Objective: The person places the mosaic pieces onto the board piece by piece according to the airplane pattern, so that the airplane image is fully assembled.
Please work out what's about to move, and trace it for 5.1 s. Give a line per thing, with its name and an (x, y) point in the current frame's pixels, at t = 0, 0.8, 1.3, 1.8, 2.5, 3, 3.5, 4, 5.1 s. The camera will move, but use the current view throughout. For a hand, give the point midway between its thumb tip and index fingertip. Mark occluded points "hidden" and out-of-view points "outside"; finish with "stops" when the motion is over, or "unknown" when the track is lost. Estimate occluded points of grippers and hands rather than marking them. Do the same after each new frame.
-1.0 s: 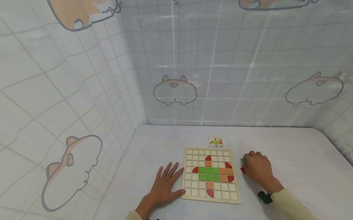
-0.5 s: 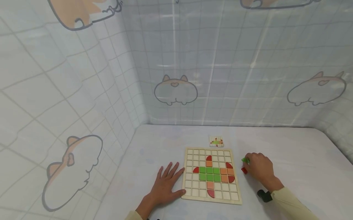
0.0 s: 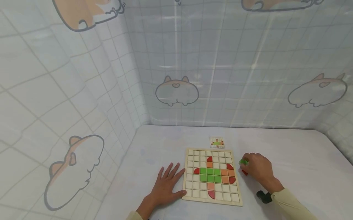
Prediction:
green square mosaic tile: (243, 162) (223, 167) (211, 173) (200, 177) (196, 179) stops
right hand: (239, 165) (219, 171) (207, 177) (196, 181) (193, 183) (192, 183) (198, 184) (211, 184) (240, 172)

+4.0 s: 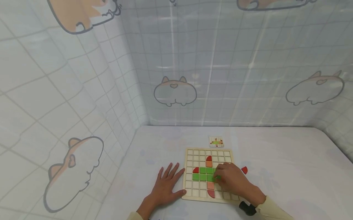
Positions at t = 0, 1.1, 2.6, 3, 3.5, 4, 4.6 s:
red quarter-circle mosaic tile: (244, 170) (244, 169) (237, 168) (228, 168) (213, 172) (199, 175) (189, 176)
right hand: (211, 183) (239, 171) (230, 171) (221, 172) (209, 174) (195, 178) (183, 177)

